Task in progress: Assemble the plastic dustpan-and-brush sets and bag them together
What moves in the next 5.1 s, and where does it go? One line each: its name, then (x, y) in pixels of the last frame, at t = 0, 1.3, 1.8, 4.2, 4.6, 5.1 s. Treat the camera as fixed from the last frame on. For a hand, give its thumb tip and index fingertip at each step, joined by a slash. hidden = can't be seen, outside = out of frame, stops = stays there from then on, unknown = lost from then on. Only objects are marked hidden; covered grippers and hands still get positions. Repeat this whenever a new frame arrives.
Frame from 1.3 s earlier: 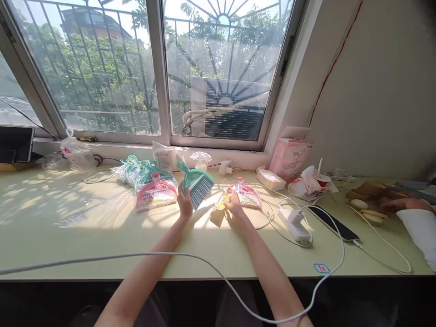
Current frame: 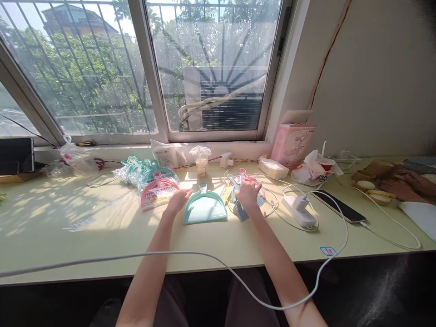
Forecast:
green plastic dustpan: (204, 206) (212, 193) (214, 190) (176, 174) (182, 175) (190, 181)
green hand brush with gray bristles: (238, 199) (211, 191) (214, 187) (176, 175) (182, 176) (191, 182)
yellow printed cardboard label: (226, 193) hidden hidden (214, 209) (211, 195) (209, 184)
left hand: (192, 190)/(191, 195) (203, 185)/(204, 180) (210, 190)/(210, 181) (177, 181)/(166, 177) (184, 184)/(173, 180) (192, 187)/(182, 185)
right hand: (239, 189)/(240, 186) (222, 180)/(221, 182) (222, 181)/(222, 177) (209, 215)/(207, 208) (209, 205)/(210, 201) (209, 186)/(211, 190)

